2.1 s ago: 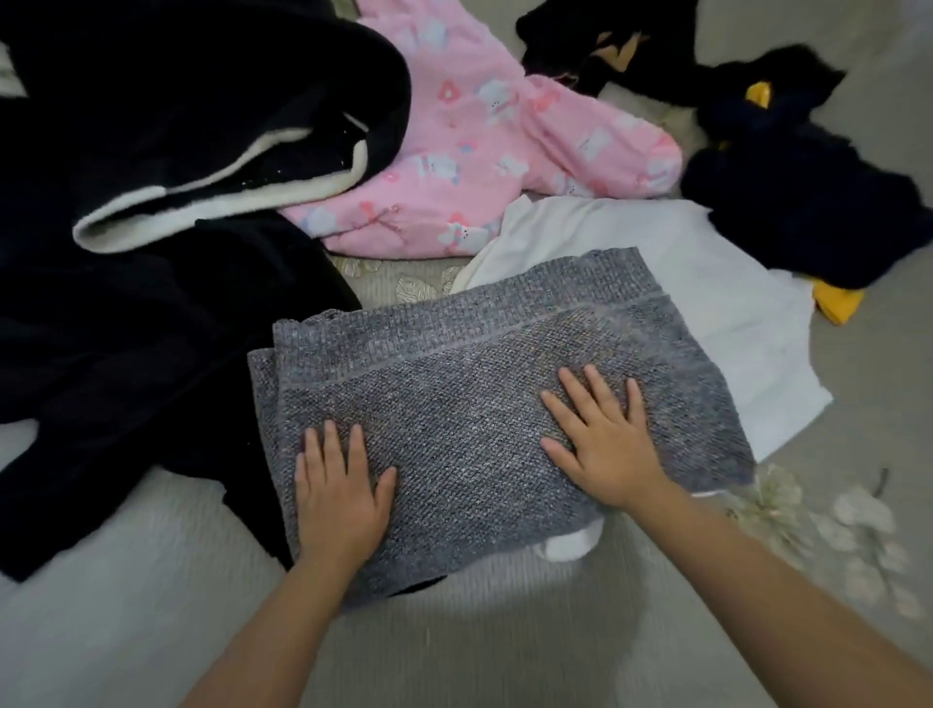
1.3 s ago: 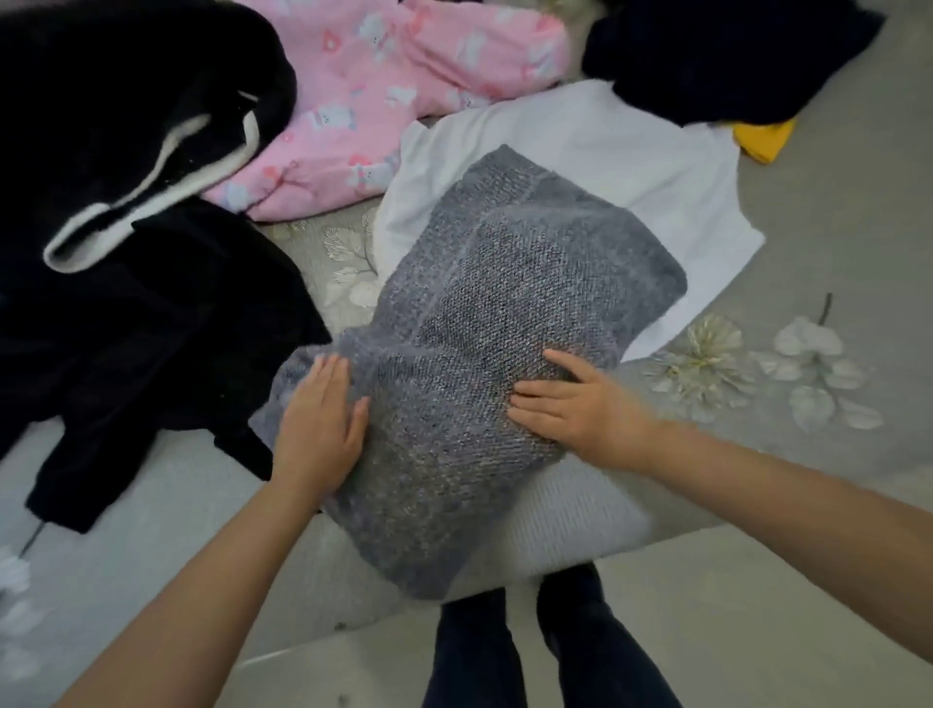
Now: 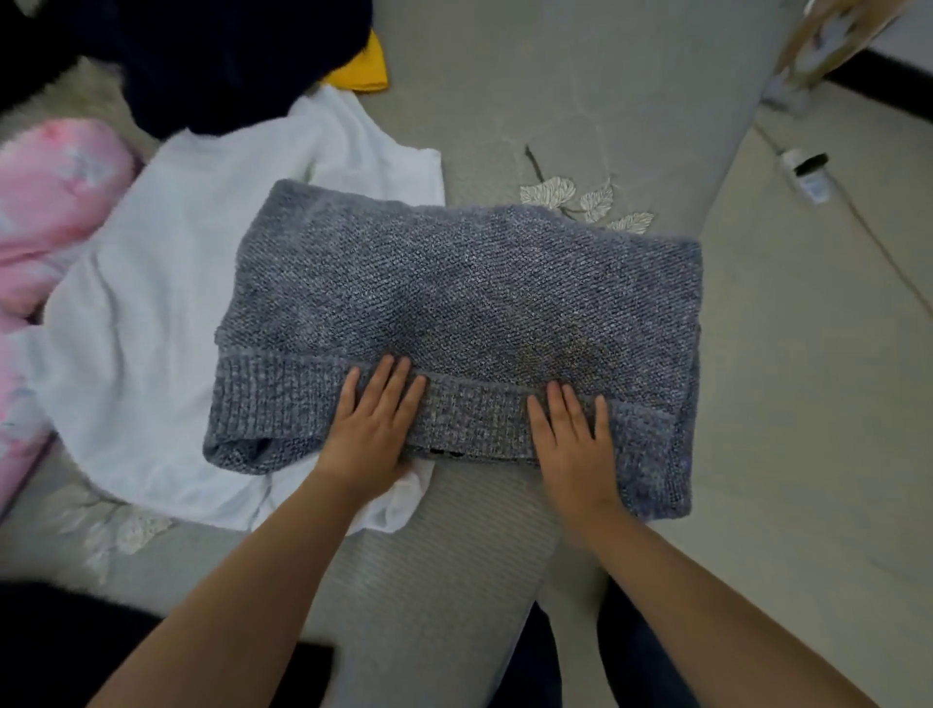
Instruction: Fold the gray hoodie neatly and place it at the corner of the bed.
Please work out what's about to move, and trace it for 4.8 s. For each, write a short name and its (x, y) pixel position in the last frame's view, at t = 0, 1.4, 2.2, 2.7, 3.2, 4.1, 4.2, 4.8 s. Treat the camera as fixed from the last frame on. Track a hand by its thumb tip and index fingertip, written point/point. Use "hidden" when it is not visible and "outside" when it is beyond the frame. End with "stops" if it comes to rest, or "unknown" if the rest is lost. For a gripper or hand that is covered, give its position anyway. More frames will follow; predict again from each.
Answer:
gray knit hoodie: (466, 336) hidden hidden outside outside outside outside outside

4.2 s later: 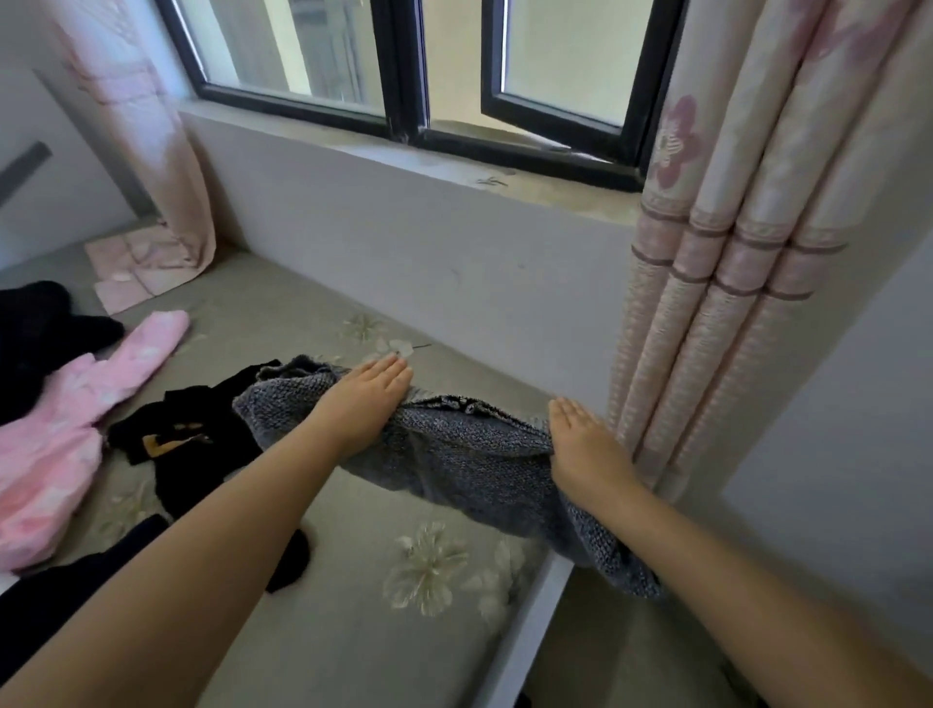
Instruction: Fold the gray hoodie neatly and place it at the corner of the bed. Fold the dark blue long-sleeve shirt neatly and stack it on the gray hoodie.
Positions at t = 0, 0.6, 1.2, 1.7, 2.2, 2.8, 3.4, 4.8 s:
gray knit hoodie: (452, 457) (483, 387) (482, 399) (338, 460) stops
dark blue long-sleeve shirt: (66, 591) (66, 591) (66, 591) (66, 591) (66, 591) outside (71, 687) (341, 512)
left hand: (380, 396)/(416, 350) (438, 422)/(448, 398) (428, 455)/(418, 433) (239, 692)/(195, 705) outside outside outside (304, 487)/(301, 490)
right hand: (568, 436)/(552, 383) (494, 458)/(489, 425) (478, 476)/(482, 439) (318, 560)/(297, 541) outside (179, 640)/(170, 613) (219, 627)/(217, 638) (439, 461)/(436, 459)

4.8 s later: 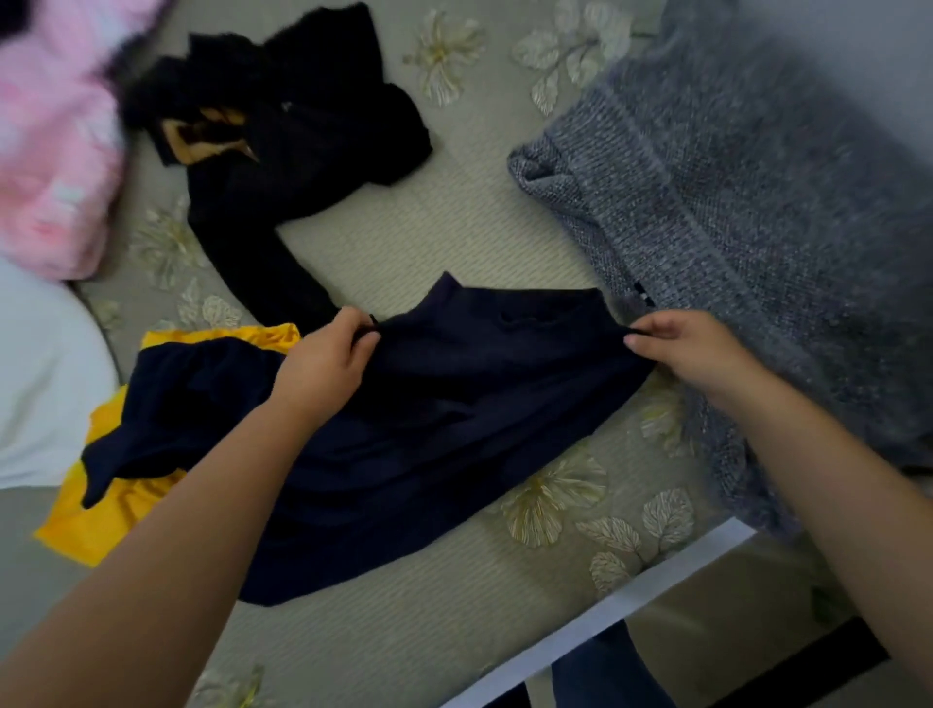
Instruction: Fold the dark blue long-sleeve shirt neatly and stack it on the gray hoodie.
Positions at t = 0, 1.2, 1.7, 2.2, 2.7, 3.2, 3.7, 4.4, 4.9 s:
dark blue long-sleeve shirt: (423, 423) hidden outside (41, 629) (145, 520) (154, 521) (133, 547) (84, 638) (144, 575)

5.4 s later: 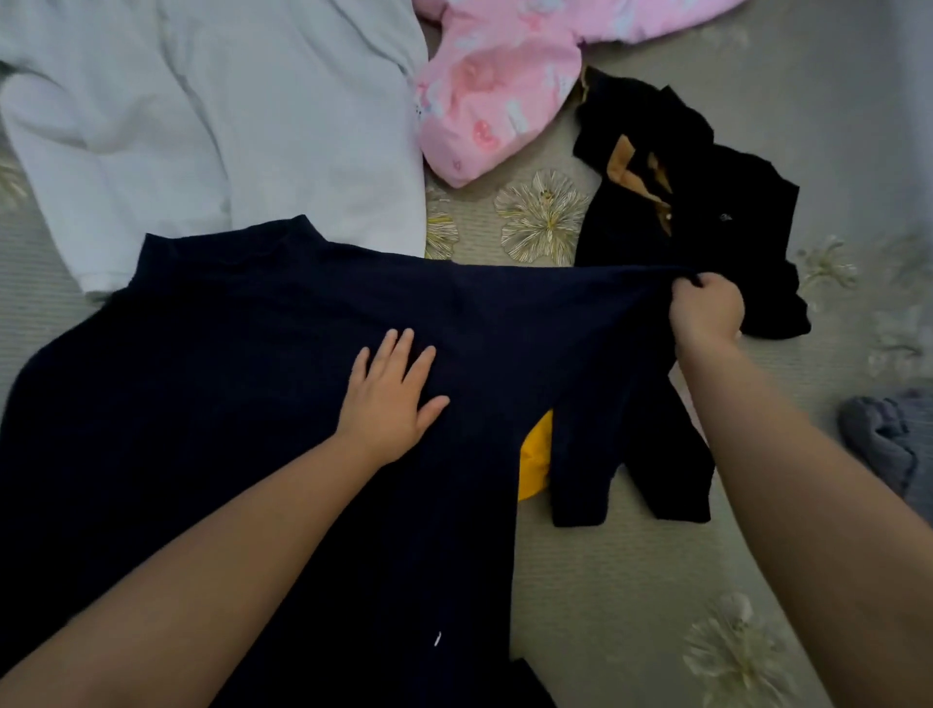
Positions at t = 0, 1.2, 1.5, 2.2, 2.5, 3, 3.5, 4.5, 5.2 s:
dark blue long-sleeve shirt: (321, 453) (256, 563) (285, 525) (314, 496) (314, 496) (281, 524) (308, 541) (344, 494) (354, 492)
left hand: (442, 388)/(425, 336) (27, 547)/(10, 504) (96, 483)/(37, 446) (199, 461)/(168, 403) (36, 626)/outside outside (66, 438)/(81, 410) (42, 419)/(50, 395) (41, 514)/(64, 487)
right hand: (685, 281)/(674, 288) (216, 467)/(219, 443) (404, 475)/(417, 421) (494, 439)/(497, 382) (330, 574)/(317, 511) (233, 641)/(229, 577) (380, 584)/(379, 530) (518, 318)/(516, 295) (487, 423)/(483, 413)

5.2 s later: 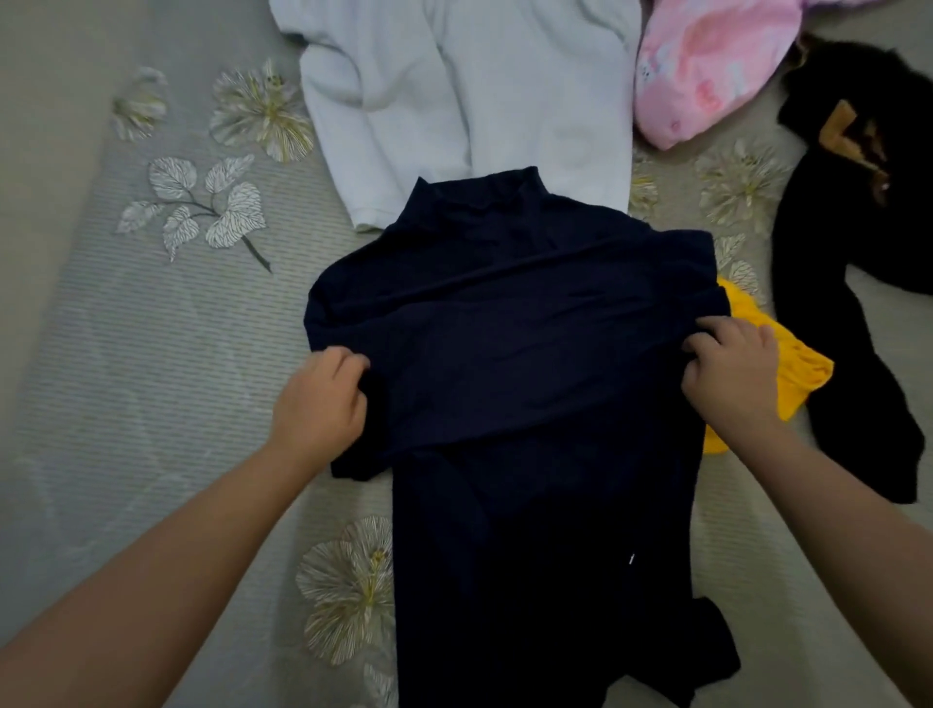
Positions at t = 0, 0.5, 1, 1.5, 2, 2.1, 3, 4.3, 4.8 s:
dark blue long-sleeve shirt: (532, 431) (539, 422) (520, 429) (537, 408) (519, 407) (517, 414) (519, 521) (559, 558) (551, 613)
left hand: (351, 389)/(356, 375) (360, 306)/(336, 326) (377, 347)/(367, 319) (486, 593)/(514, 566) outside/(454, 642) outside/(452, 649) outside outside outside
right hand: (702, 368)/(693, 361) (681, 305)/(680, 293) (671, 326)/(690, 283) (673, 652)/(678, 634) (797, 658)/(800, 689) (744, 669)/(747, 665) outside outside outside

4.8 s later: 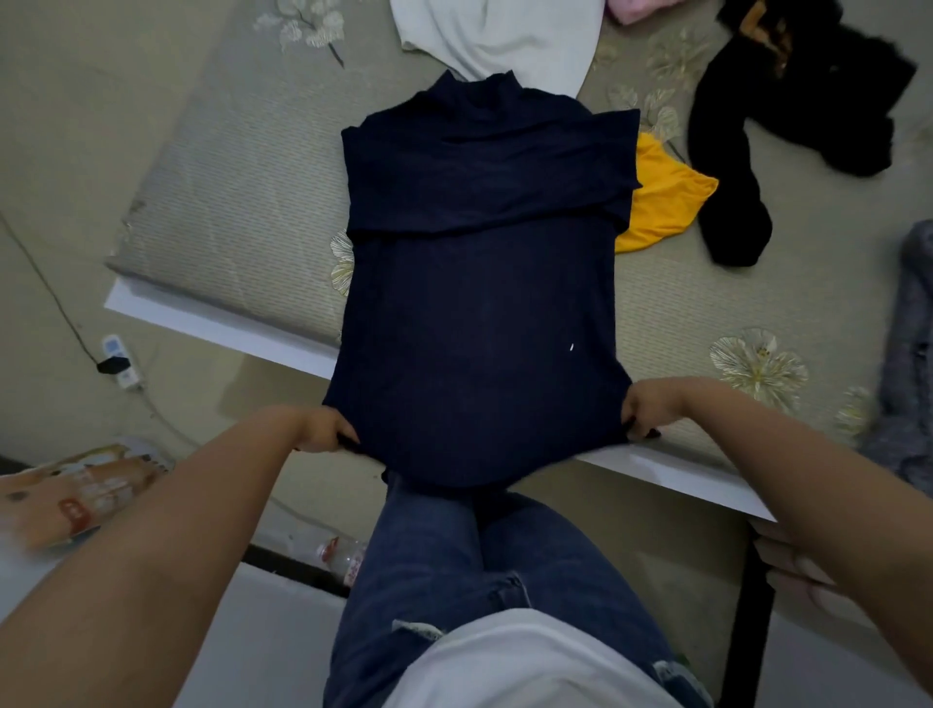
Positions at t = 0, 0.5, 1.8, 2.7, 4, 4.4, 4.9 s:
dark blue long-sleeve shirt: (488, 277) (476, 193) (487, 154) (504, 171) (452, 154) (429, 177) (419, 165)
left hand: (342, 444)/(365, 444) (318, 194)/(322, 188) (405, 134)/(394, 115) (447, 203)/(461, 176) (397, 89)/(404, 101) (339, 163)/(358, 152) (362, 160)/(382, 153)
right hand: (636, 440)/(644, 445) (654, 188)/(663, 192) (612, 107)/(633, 96) (608, 220)/(628, 238) (416, 201)/(402, 192) (329, 269)/(359, 249) (377, 238)/(394, 229)

